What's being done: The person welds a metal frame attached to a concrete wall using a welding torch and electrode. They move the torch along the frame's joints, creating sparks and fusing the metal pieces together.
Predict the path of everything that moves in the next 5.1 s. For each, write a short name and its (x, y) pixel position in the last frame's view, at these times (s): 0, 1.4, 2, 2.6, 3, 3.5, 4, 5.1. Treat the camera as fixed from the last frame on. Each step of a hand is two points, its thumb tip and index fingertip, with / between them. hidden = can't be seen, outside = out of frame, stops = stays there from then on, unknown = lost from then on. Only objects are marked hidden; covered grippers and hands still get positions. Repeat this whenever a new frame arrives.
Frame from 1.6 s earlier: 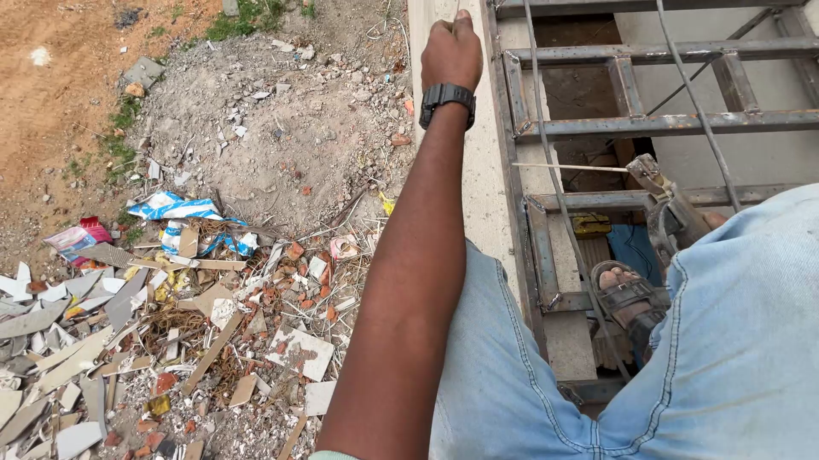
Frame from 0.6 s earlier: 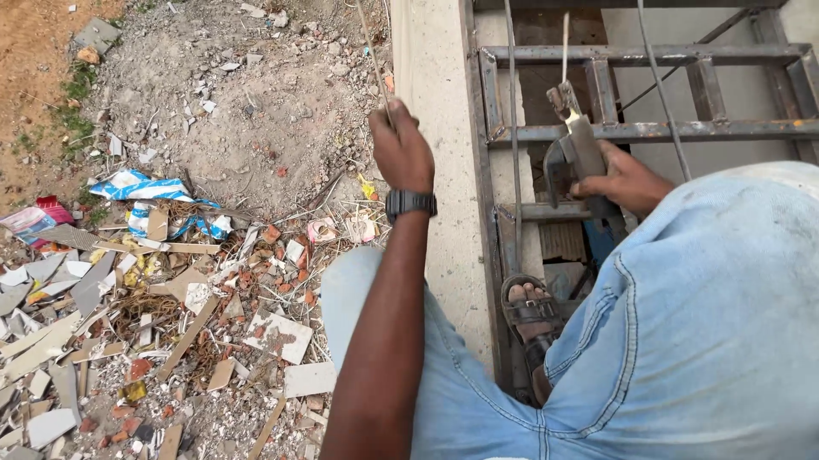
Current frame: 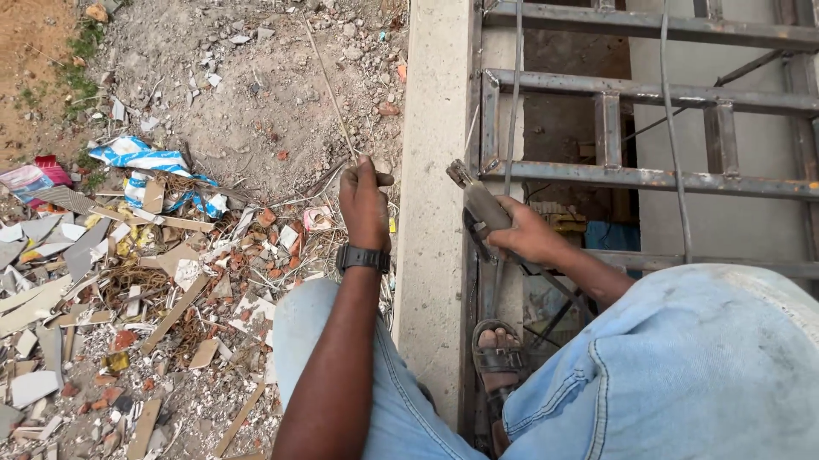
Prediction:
welding electrode holder with clamped electrode: (485, 207) (486, 165) stops
long thin welding rod: (331, 92) (371, 98) (369, 102) (371, 104) stops
left hand: (362, 156)/(376, 171) (395, 158)/(403, 173) (394, 162)/(402, 177) stops
right hand: (490, 238)/(490, 199) (491, 195)/(487, 159) (491, 198)/(490, 159) (493, 198)/(494, 157) (494, 197)/(496, 157) (497, 195)/(498, 158) stops

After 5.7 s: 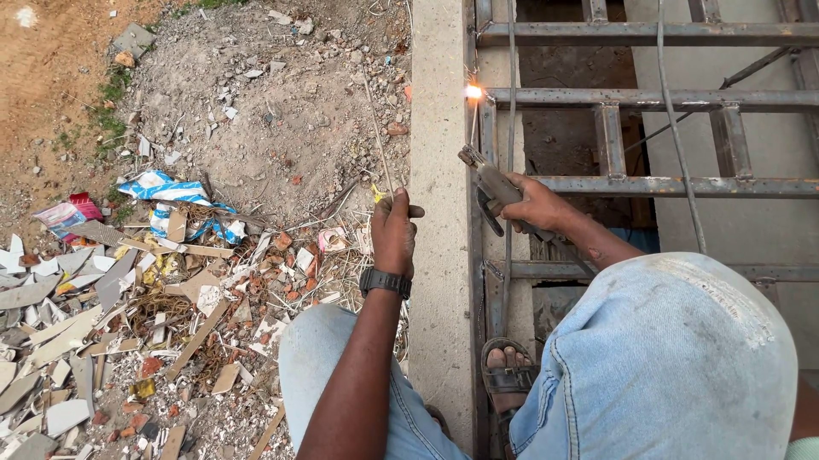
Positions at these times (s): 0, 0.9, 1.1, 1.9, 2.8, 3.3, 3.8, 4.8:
welding electrode holder with clamped electrode: (495, 187) (495, 191) (494, 191) (494, 190) (492, 191) (503, 288) (506, 293) (504, 298)
long thin welding rod: (377, 132) (379, 134) (378, 134) (379, 132) (375, 137) (356, 140) (352, 143) (364, 139)
left hand: (400, 189)/(409, 199) (401, 190)/(410, 201) (401, 191)/(409, 201) (401, 192)/(409, 203) (397, 192)/(406, 204) (378, 190)/(387, 201) (376, 192)/(385, 204) (384, 191)/(393, 203)
right hand: (506, 214)/(499, 175) (503, 217)/(502, 179) (504, 218)/(503, 179) (502, 217)/(496, 179) (502, 220)/(498, 181) (514, 321)/(509, 276) (515, 325)/(511, 281) (513, 328)/(506, 285)

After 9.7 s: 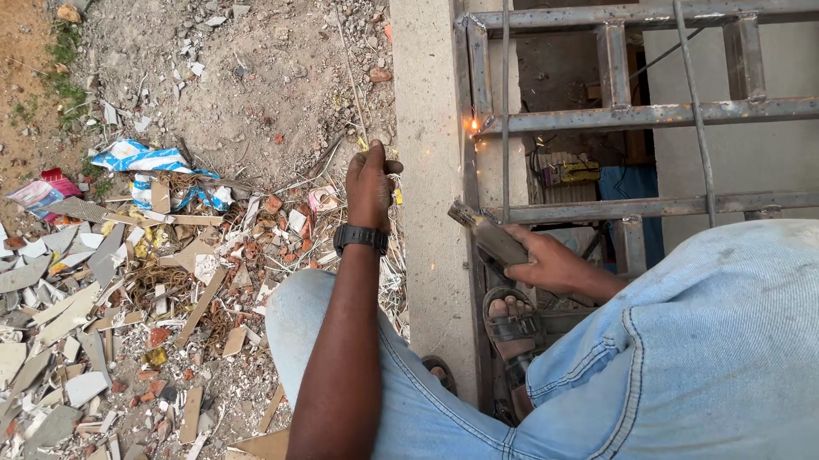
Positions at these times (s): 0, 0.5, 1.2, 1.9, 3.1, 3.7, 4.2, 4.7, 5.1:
welding electrode holder with clamped electrode: (495, 240) (496, 241) (502, 237) (506, 230) (501, 227) (489, 178) (488, 165) (496, 158) (496, 159)
long thin welding rod: (351, 77) (351, 79) (351, 78) (382, 75) (402, 76) stops
left hand: (375, 142)/(386, 156) (375, 142)/(386, 153) (374, 142)/(385, 155) (379, 148)/(390, 154) (390, 160)/(398, 153) (394, 162)/(402, 154) (388, 167)/(395, 158) stops
right hand: (510, 272)/(504, 229) (510, 274)/(505, 229) (510, 270)/(506, 226) (514, 263)/(511, 222) (507, 259)/(502, 216) (499, 213)/(497, 168) (495, 197)/(498, 153) (503, 191)/(501, 151) (503, 191)/(502, 151)

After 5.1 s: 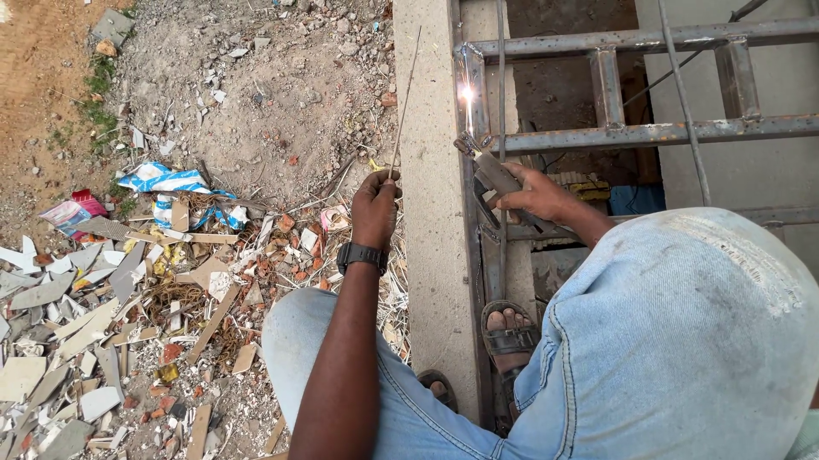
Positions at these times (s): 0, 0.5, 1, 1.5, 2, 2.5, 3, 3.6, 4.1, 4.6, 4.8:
welding electrode holder with clamped electrode: (494, 175) (489, 181) (493, 178) (490, 180) (492, 181) (492, 181) (490, 182) (491, 180) (492, 180) (492, 180) (490, 200)
right hand: (500, 206)/(500, 168) (499, 211)/(503, 169) (501, 210)/(501, 169) (500, 212)/(499, 168) (501, 212)/(500, 169) (502, 213)/(500, 172) (503, 211)/(496, 168) (502, 210)/(498, 167) (503, 210)/(495, 167) (505, 212)/(501, 171) (503, 229)/(498, 185)

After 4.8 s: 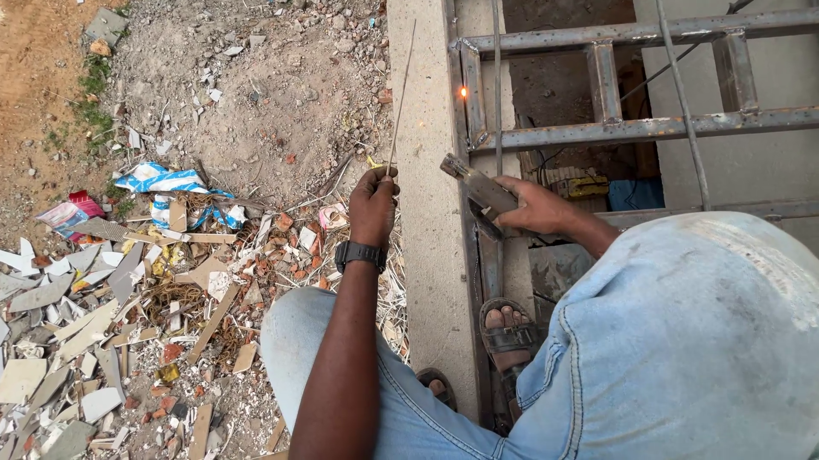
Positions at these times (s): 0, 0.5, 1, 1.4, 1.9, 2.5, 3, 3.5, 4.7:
welding electrode holder with clamped electrode: (486, 194) (542, 250) (529, 320) hidden hidden hidden hidden hidden hidden
long thin welding rod: (402, 95) (344, 101) (341, 131) (332, 139) (385, 135) (389, 134) (391, 132) (388, 136) (394, 139)
left hand: (387, 180)/(395, 172) (342, 125)/(347, 119) (346, 128)/(345, 129) (338, 139)/(342, 134) (377, 155)/(383, 150) (378, 159)/(381, 152) (380, 159)/(384, 151) (375, 163)/(379, 158) (378, 171)/(380, 162)
right hand: (499, 223)/(494, 179) (551, 287)/(543, 243) (544, 356)/(529, 309) unknown

